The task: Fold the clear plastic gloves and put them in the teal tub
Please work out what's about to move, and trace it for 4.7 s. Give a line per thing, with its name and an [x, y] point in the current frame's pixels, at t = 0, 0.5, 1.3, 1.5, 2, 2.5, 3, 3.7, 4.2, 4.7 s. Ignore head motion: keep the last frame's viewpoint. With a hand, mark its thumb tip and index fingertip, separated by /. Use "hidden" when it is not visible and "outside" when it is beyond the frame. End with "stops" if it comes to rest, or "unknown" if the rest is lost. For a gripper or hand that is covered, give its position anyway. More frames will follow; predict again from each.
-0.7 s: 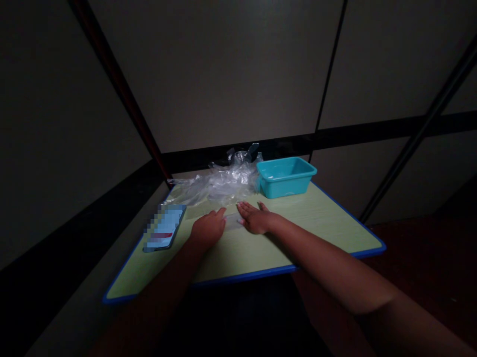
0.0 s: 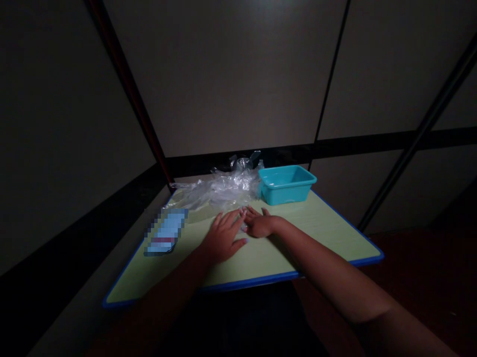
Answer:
clear plastic glove: [233, 229] [234, 229] [231, 224] [232, 222] [226, 222] [218, 227] stops
left hand: [246, 238]/[244, 214] [243, 241]/[240, 223] [229, 216]/[231, 204] [229, 227]/[232, 213] [221, 218]/[221, 208] [219, 215]/[208, 228] [215, 209]/[210, 232] [214, 223]/[215, 241] stops
right hand: [242, 230]/[238, 213] [242, 227]/[237, 211] [236, 226]/[236, 210] [236, 225]/[236, 210] [235, 227]/[233, 209] [231, 246]/[219, 238] stops

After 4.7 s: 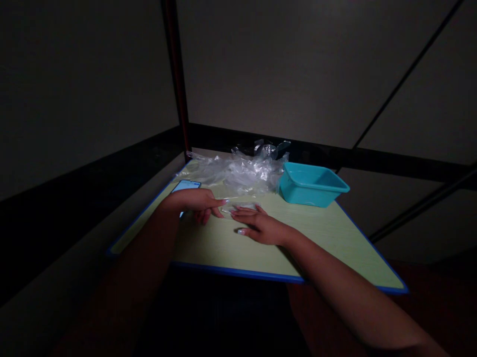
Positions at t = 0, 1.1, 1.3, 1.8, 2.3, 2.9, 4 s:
left hand: [230, 204]/[221, 222] [227, 191]/[221, 208] [231, 189]/[226, 202] [224, 217]/[224, 216] [237, 206]/[232, 202] [246, 212]/[248, 198] [232, 206]/[232, 193]
right hand: [240, 234]/[228, 219] [242, 231]/[228, 220] [241, 233]/[228, 221] [244, 220]/[234, 210] [244, 219]/[243, 200] [254, 210]/[253, 195] [237, 225]/[238, 202]

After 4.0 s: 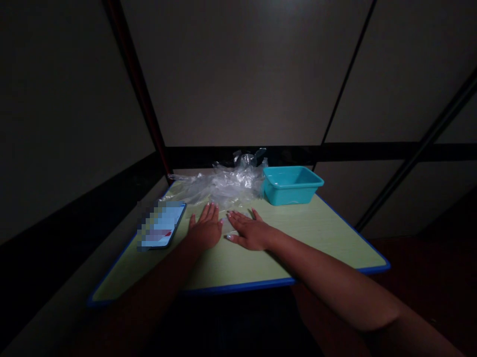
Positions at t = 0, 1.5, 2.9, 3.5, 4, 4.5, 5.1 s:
right hand: [227, 239]/[226, 216] [236, 241]/[243, 216] [236, 227]/[243, 208] [235, 240]/[233, 218] [241, 223]/[242, 205] [234, 228]/[230, 215] [244, 228]/[241, 210]

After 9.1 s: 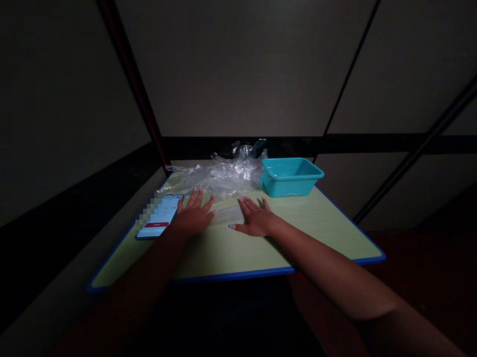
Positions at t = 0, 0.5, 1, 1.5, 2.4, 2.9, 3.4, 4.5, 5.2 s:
clear plastic glove: [227, 214] [227, 214] [227, 214] [227, 214] [232, 213] [233, 212] [234, 210] [237, 203] [238, 202]
left hand: [215, 211]/[214, 196] [212, 223]/[215, 208] [213, 224]/[215, 208] [213, 224]/[215, 208] [227, 212]/[229, 211] [229, 216]/[233, 214] [232, 213]/[234, 203] [234, 215]/[236, 191] [231, 210]/[237, 197]
right hand: [230, 225]/[240, 199] [229, 223]/[236, 195] [226, 255]/[222, 218] [237, 245]/[244, 212] [263, 178]/[252, 185] [248, 185]/[239, 195] [242, 188]/[235, 202] [252, 177]/[239, 190] [247, 204]/[236, 197]

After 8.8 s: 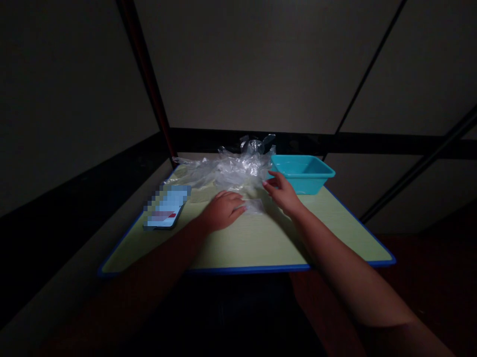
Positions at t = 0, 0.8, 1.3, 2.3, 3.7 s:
right hand: [261, 184]/[264, 173] [269, 180]/[269, 182] [263, 184]/[266, 185] [260, 202]/[259, 192] [247, 192]/[248, 190]

